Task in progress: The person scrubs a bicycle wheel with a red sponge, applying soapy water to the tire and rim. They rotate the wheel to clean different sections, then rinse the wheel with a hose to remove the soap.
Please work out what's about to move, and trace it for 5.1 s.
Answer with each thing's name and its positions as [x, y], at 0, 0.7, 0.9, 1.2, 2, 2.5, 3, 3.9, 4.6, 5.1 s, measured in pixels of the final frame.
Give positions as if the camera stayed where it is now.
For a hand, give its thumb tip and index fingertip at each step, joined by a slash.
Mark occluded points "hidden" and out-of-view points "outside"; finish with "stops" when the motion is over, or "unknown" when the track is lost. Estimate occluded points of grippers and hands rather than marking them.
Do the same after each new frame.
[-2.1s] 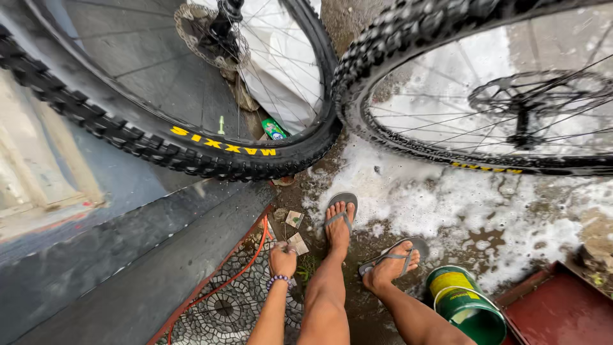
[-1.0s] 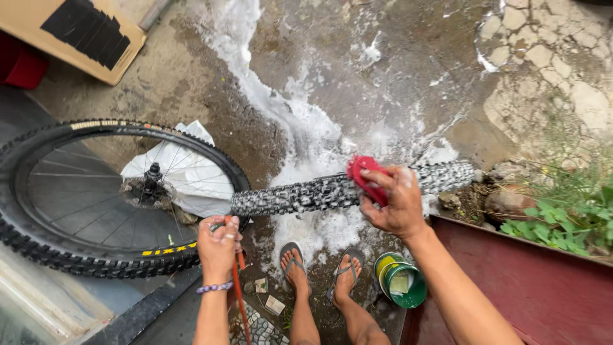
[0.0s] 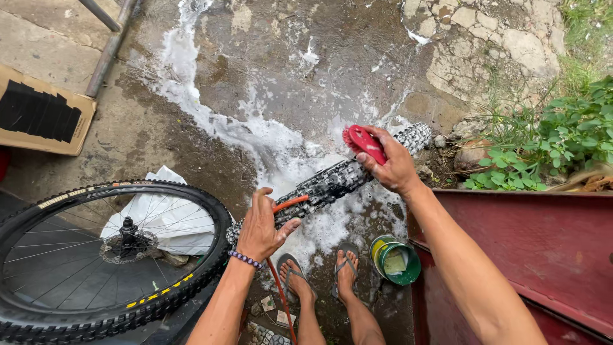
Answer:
soapy black bicycle wheel: [328, 185] [312, 222] [311, 216] [311, 223] [312, 215] [311, 209] [313, 207] [324, 208] [315, 212] [315, 209]
red scrub brush: [365, 144] [366, 171] [317, 203] [330, 183] [330, 199] [356, 160] [366, 141] [333, 140] [297, 177] [312, 140]
orange hose: [273, 225] [310, 216] [299, 295] [315, 215] [308, 209] [306, 199] [315, 197] [330, 196] [311, 184] [306, 183]
left hand: [294, 218]/[270, 205] [319, 240]/[302, 207] [319, 232]/[302, 200] [322, 239]/[304, 207] [318, 232]/[299, 201] [315, 228]/[295, 197] [321, 227]/[301, 196] [328, 206]/[317, 194] [311, 196]/[307, 199] [308, 194]/[304, 200]
right hand: [358, 157]/[365, 129] [361, 170]/[366, 158] [322, 198]/[324, 180] [325, 187]/[327, 173] [328, 196]/[332, 177] [352, 160]/[359, 151] [363, 138]/[370, 134] [328, 156]/[333, 123] [309, 184]/[285, 169] [313, 110]/[295, 136]

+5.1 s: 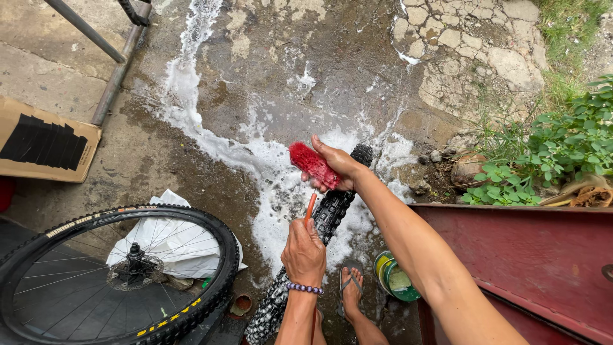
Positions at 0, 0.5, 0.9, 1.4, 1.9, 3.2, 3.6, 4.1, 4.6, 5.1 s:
soapy black bicycle wheel: [318, 235] [317, 233] [312, 232] [311, 226] [312, 229] [316, 227] [326, 225] [314, 243] [312, 244] [307, 233]
red scrub brush: [313, 166] [304, 169] [339, 153] [328, 198] [334, 206] [355, 158] [376, 140] [360, 176] [343, 189] [317, 229]
orange hose: [309, 210] [308, 205] [305, 205] [304, 204] [307, 202] [303, 249] [294, 272] [316, 272] [316, 272] [299, 242]
left hand: [311, 220]/[307, 225] [309, 216]/[306, 222] [321, 214]/[300, 214] [322, 220]/[301, 210] [328, 225]/[304, 210] [298, 262]/[293, 240] [307, 285]/[279, 255] [323, 291]/[302, 254] [321, 294]/[299, 257] [314, 258]/[292, 229]
right hand: [314, 137]/[296, 161] [306, 146]/[295, 166] [334, 155]/[336, 143] [323, 206]/[327, 189] [332, 205]/[336, 188] [348, 160]/[355, 148] [368, 140]/[375, 130] [345, 183]/[348, 171] [333, 200]/[332, 189] [312, 243]/[314, 221]

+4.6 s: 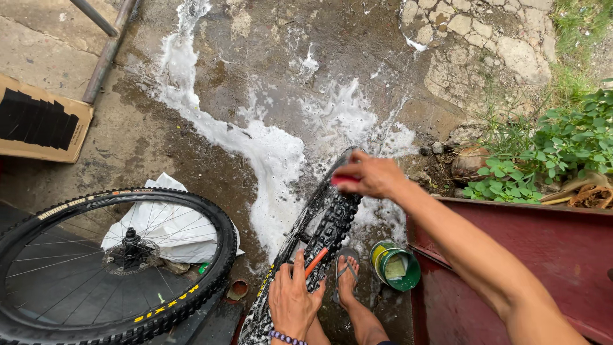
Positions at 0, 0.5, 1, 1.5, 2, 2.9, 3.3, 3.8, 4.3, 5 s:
soapy black bicycle wheel: [311, 235] [306, 224] [305, 222] [309, 220] [318, 216] [310, 224] [314, 221] [320, 217] [307, 232] [309, 199]
red scrub brush: [345, 179] [317, 221] [328, 195] [350, 146] [362, 142] [334, 155] [347, 142] [308, 220] [330, 178] [332, 181]
orange hose: [315, 263] [298, 232] [300, 213] [301, 227] [316, 218] [329, 202] [291, 257] [305, 246] [299, 239] [309, 182]
left hand: [320, 285]/[298, 247] [313, 249]/[291, 219] [312, 234]/[287, 206] [314, 248]/[288, 219] [326, 239]/[301, 210] [330, 217]/[313, 194] [290, 270]/[280, 248] [320, 263]/[297, 233] [312, 262]/[288, 228] [321, 210]/[297, 179]
right hand: [334, 190]/[333, 178] [312, 235]/[314, 212] [321, 200]/[329, 184] [349, 145]/[353, 139] [354, 137]/[358, 131] [328, 163]/[331, 146] [340, 147]/[347, 133] [306, 231]/[303, 213] [322, 187]/[323, 171] [326, 185]/[333, 169]

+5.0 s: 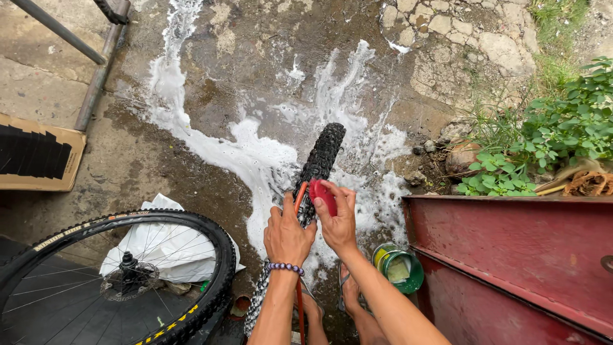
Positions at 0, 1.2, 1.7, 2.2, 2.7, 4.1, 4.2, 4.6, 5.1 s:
soapy black bicycle wheel: [302, 216] [303, 211] [301, 217] [306, 223] [309, 223] [299, 215] [301, 213] [305, 212] [301, 202]
red scrub brush: [323, 196] [337, 215] [320, 154] [332, 149] [320, 167] [314, 205] [341, 154] [344, 144] [323, 178]
orange hose: [300, 198] [292, 197] [304, 214] [282, 268] [293, 254] [292, 212] [296, 214] [302, 211] [300, 186]
left hand: [314, 226]/[288, 196] [309, 221]/[283, 192] [304, 230]/[296, 205] [281, 280]/[276, 258] [307, 266]/[280, 239] [304, 233]/[282, 200] [306, 240]/[283, 204] [311, 234]/[289, 200] [311, 209]/[289, 176]
right hand: [317, 201]/[323, 185] [329, 217]/[333, 201] [313, 161]/[318, 145] [325, 155]/[330, 140] [310, 177]/[309, 161] [310, 206]/[318, 190] [337, 154]/[345, 148] [344, 141]/[351, 142] [311, 179]/[326, 166]

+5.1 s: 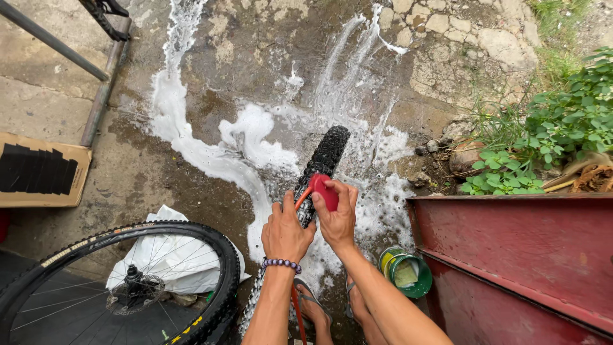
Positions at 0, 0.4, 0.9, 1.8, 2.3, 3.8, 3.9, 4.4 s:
soapy black bicycle wheel: [302, 216] [302, 211] [304, 227] [318, 241] [306, 253] [295, 221] [300, 223] [301, 216]
red scrub brush: [324, 192] [338, 214] [318, 154] [322, 212] [308, 219] [309, 228] [320, 194] [313, 204]
orange hose: [301, 199] [296, 193] [313, 218] [313, 260] [305, 255] [291, 206] stops
left hand: [312, 223]/[289, 189] [312, 219]/[286, 188] [311, 232]/[303, 207] [324, 274]/[300, 245] [315, 276]/[291, 245] [306, 235]/[281, 206] [308, 236]/[282, 206] [311, 228]/[281, 202]
right hand: [311, 193]/[326, 180] [329, 214]/[340, 204] [311, 160]/[319, 145] [318, 227]/[314, 206] [310, 231]/[304, 211] [304, 229]/[307, 207] [314, 200]/[319, 183] [304, 211]/[313, 191]

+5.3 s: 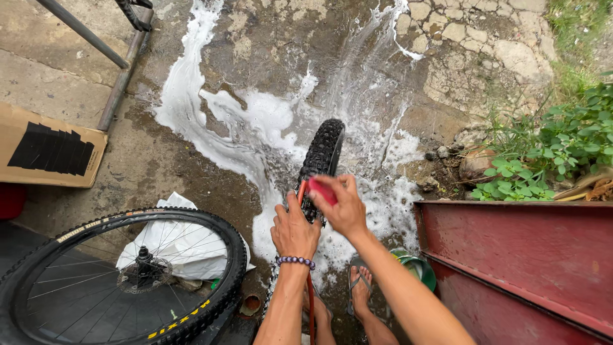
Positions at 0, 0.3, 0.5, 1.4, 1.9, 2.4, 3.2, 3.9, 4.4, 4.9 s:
soapy black bicycle wheel: [308, 206] [309, 198] [311, 199] [308, 203] [309, 213] [320, 215] [323, 228] [324, 227] stops
red scrub brush: [322, 192] [326, 203] [328, 195] [334, 202] [356, 202] [358, 208] [360, 185] [363, 181] [357, 177] [360, 182]
orange hose: [301, 193] [305, 184] [306, 184] [295, 190] [294, 204] [316, 206] [334, 212] [332, 210] stops
left hand: [316, 217]/[290, 189] [322, 208]/[296, 185] [321, 207]/[294, 185] [314, 216]/[288, 190] [311, 224]/[286, 199] [330, 233]/[306, 203] [346, 243]/[321, 210] [343, 239]/[319, 209] stops
right hand: [313, 187]/[319, 172] [320, 190]/[326, 173] [318, 194]/[326, 177] [323, 206]/[330, 188] [348, 202]/[356, 188] [347, 208]/[345, 209] [352, 206]/[360, 205] [350, 202]/[358, 205] [347, 198]/[353, 199] [346, 201]/[351, 201]

